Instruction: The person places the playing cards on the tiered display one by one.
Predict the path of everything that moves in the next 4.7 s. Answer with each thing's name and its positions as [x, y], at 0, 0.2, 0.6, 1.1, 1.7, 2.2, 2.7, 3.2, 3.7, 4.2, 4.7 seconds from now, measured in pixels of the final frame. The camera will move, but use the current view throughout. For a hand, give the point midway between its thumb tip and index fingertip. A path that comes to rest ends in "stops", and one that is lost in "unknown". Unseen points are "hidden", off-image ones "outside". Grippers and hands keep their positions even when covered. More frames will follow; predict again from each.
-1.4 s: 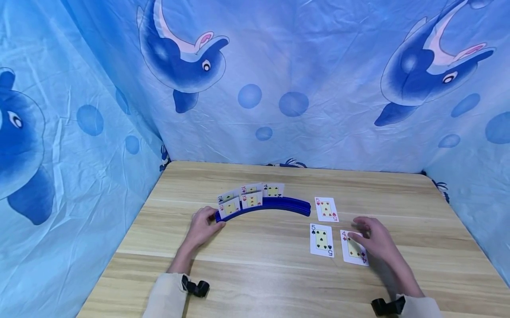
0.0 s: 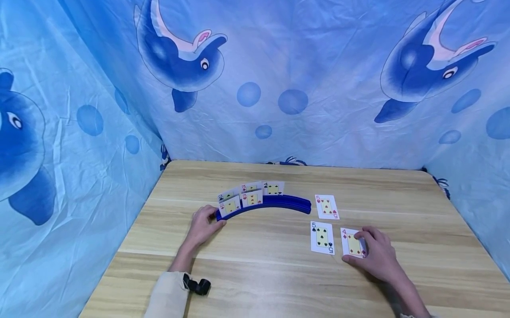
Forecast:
four of diamonds playing card: [355, 245] [355, 245] [354, 245] [355, 243] [357, 241] [362, 236] [359, 222] [343, 207] [330, 199] [314, 194] [299, 193]
right hand: [347, 250] [346, 251] [346, 251] [347, 242] [353, 237] [366, 232] [364, 217] [346, 202] [333, 195] [317, 190] [300, 188]

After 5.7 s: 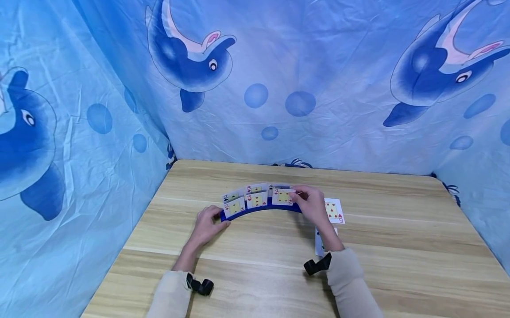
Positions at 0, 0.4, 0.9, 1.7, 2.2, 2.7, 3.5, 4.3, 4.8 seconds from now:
right hand: [286, 192] [284, 194] [282, 196] [285, 193] [290, 191] [304, 190] [329, 195] [328, 212] [326, 215]

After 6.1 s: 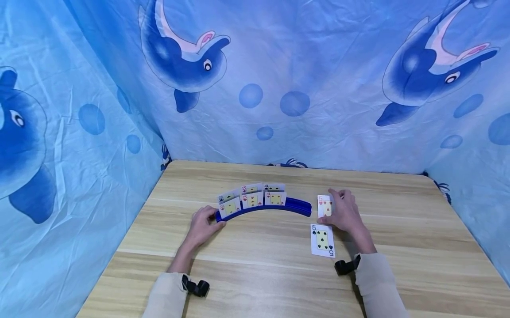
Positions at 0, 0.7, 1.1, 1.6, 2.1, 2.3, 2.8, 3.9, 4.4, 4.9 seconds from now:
five of hearts playing card: [328, 208] [333, 211] [333, 206] [330, 194] [317, 189] [312, 188] [301, 189] [298, 193] stops
right hand: [321, 205] [332, 205] [337, 200] [334, 188] [321, 183] [316, 183] [303, 183] [299, 188] [300, 188] [312, 189]

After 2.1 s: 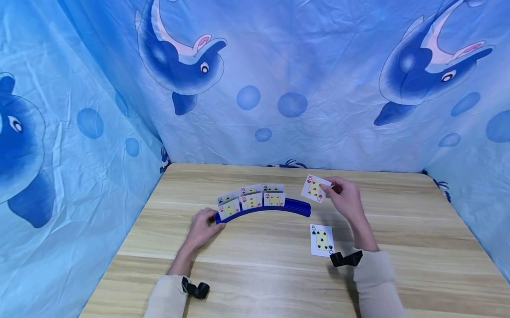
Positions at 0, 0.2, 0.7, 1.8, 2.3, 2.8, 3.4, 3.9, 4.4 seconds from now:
five of hearts playing card: [316, 189] [311, 188] [300, 190] [297, 193] stops
right hand: [319, 184] [314, 183] [302, 184] [297, 189] [298, 188] [311, 189] [316, 209] [316, 225] [319, 237]

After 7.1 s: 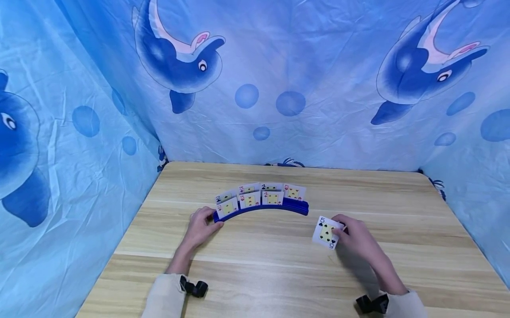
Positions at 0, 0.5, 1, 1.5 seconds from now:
five of spades playing card: [328, 232] [323, 213] [309, 202] [298, 200]
right hand: [329, 230] [326, 208] [312, 200] [302, 198]

